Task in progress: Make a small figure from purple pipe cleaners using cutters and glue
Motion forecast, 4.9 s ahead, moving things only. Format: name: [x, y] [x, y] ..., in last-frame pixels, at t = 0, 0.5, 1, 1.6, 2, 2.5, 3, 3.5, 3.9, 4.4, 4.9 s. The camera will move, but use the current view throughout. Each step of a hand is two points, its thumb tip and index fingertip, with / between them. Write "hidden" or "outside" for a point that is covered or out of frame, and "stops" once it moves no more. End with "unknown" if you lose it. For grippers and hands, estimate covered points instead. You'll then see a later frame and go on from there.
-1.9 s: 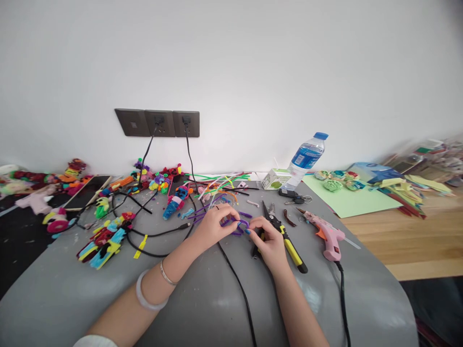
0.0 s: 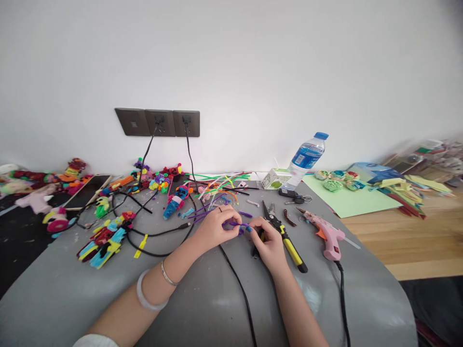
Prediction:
right hand: [250, 226]/[250, 232] [254, 227]/[249, 230] [256, 225]/[253, 225] [256, 225]/[251, 223] [251, 228]/[247, 227] [250, 230]/[248, 228] [251, 228]/[250, 226] stops

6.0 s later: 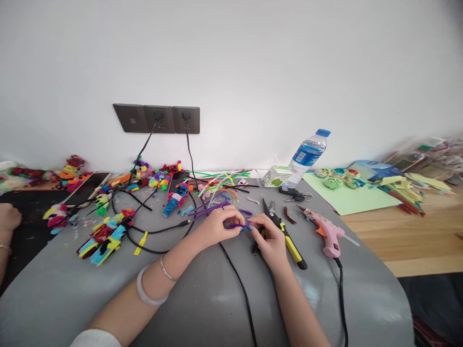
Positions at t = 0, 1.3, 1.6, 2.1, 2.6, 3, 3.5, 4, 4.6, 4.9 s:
left hand: [239, 228]/[244, 228] [239, 228]/[245, 228] [239, 228]/[245, 228] [237, 223]/[240, 222] [239, 225]/[243, 225] [240, 226]/[242, 225] [238, 226]/[238, 221] [237, 222]/[237, 219] [239, 225]/[239, 223] [239, 224]/[239, 223]

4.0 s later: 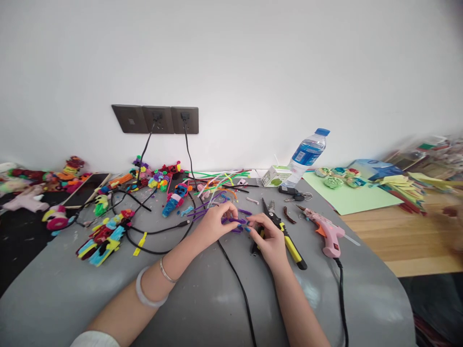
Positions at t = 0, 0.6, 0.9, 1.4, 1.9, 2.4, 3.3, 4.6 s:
purple pipe cleaner: [241, 221] [241, 224] [242, 223] [242, 222] [241, 226] [244, 220] [245, 220] [238, 212]
right hand: [247, 226]/[245, 221] [247, 226]/[246, 227] [247, 226]/[245, 226] [247, 227]/[247, 225] [246, 228]/[246, 230] [252, 224]/[249, 225] [251, 223]/[251, 220] [320, 237]/[331, 250]

